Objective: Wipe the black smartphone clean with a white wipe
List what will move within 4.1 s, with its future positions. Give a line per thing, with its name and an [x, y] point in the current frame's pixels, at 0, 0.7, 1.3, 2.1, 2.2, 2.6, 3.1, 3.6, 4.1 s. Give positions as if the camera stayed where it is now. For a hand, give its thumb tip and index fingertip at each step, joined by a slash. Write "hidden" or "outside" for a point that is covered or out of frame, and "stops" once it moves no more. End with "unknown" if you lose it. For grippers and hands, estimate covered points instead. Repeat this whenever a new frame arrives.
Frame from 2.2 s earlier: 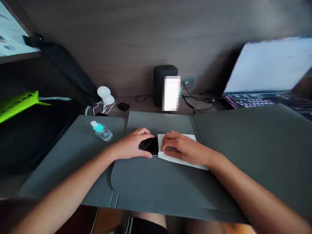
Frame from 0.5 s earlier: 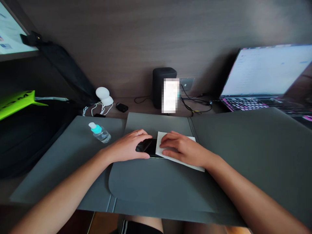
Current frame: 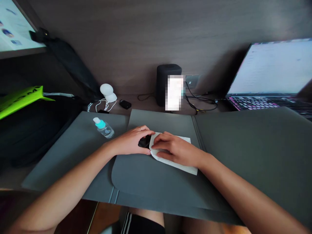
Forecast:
white wipe: [173, 151] [170, 144] [170, 146] [186, 148] [186, 148] [185, 146] [179, 149] [178, 148] [174, 146]
right hand: [161, 155]/[154, 152] [157, 161]/[153, 153] [157, 158]/[154, 147] [173, 146]/[170, 150] [171, 144]/[169, 147] [171, 142]/[169, 145] [166, 145]/[161, 148] [167, 148]/[163, 150] [163, 150]/[159, 149]

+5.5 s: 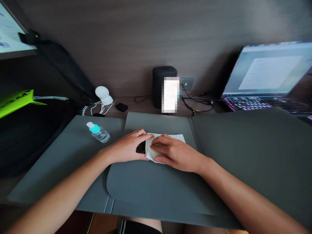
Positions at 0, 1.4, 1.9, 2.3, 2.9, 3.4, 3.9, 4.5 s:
left hand: [148, 156]/[156, 138] [148, 156]/[154, 141] [148, 157]/[151, 144] [147, 155]/[151, 146] [147, 155]/[150, 146] [146, 155]/[153, 142] [148, 155]/[155, 140] [148, 155]/[156, 139]
right hand: [155, 160]/[150, 153] [157, 156]/[152, 154] [158, 155]/[154, 154] [157, 157]/[152, 154] [157, 157]/[152, 154] [156, 160]/[151, 156] [155, 160]/[149, 155] [159, 160]/[150, 155]

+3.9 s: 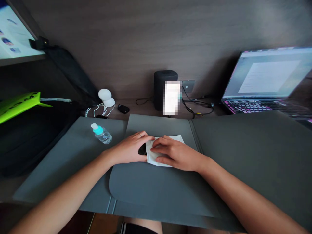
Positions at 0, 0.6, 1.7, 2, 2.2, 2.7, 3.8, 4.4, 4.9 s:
white wipe: [166, 150] [166, 150] [167, 151] [166, 150] [168, 150] [164, 149] [189, 146] [189, 151] [184, 153]
right hand: [157, 161]/[151, 156] [160, 161]/[151, 156] [160, 158]/[152, 156] [160, 157]/[152, 155] [159, 155]/[152, 154] [155, 164]/[149, 157] [177, 151]/[176, 154] [173, 149]/[174, 154] [166, 150]/[167, 154]

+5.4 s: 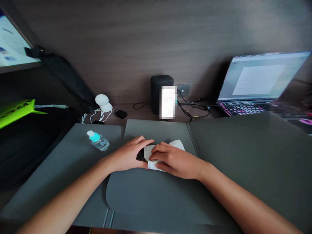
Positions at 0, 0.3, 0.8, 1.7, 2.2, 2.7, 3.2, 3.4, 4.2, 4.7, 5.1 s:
white wipe: [166, 155] [167, 153] [161, 153] [171, 156] [184, 154] [184, 159] [176, 160] [180, 158] [162, 156] stops
left hand: [149, 165]/[154, 141] [148, 165]/[154, 140] [146, 162]/[155, 141] [149, 165]/[155, 141] [149, 164]/[155, 141] [149, 165]/[154, 140] [149, 166]/[154, 139] [149, 165]/[153, 139] [142, 161]/[154, 139] [145, 162]/[154, 140] [147, 164]/[153, 140]
right hand: [160, 163]/[152, 162] [157, 160]/[151, 161] [155, 165]/[146, 161] [164, 159]/[159, 163] [170, 155]/[169, 161] [171, 154]/[169, 160] [165, 156]/[162, 162] [166, 153]/[164, 158] [155, 159]/[148, 159] stops

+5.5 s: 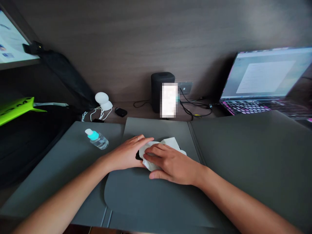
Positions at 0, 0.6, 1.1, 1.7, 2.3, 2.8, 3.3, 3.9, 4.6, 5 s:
white wipe: [162, 153] [159, 152] [164, 154] [168, 154] [174, 157] [172, 156] [184, 156] [192, 159] [191, 162] [182, 160]
right hand: [151, 180]/[144, 159] [152, 185]/[141, 155] [153, 176]/[147, 157] [159, 156]/[151, 156] [163, 157]/[156, 159] [163, 158]/[157, 162] [171, 154]/[168, 160] [176, 156]/[176, 163] [174, 154]/[172, 161] [169, 151]/[166, 157]

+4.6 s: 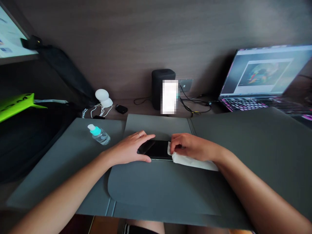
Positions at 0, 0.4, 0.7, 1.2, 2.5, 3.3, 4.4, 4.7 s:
white wipe: [190, 156] [182, 154] [180, 154] [174, 149] [170, 148] [192, 136] stops
right hand: [174, 149]/[172, 155] [169, 146]/[166, 151] [167, 146]/[162, 152] [162, 147]/[156, 150] [163, 162]/[154, 159] [174, 132]/[172, 124] [146, 163]/[146, 141] [139, 163]/[145, 141]

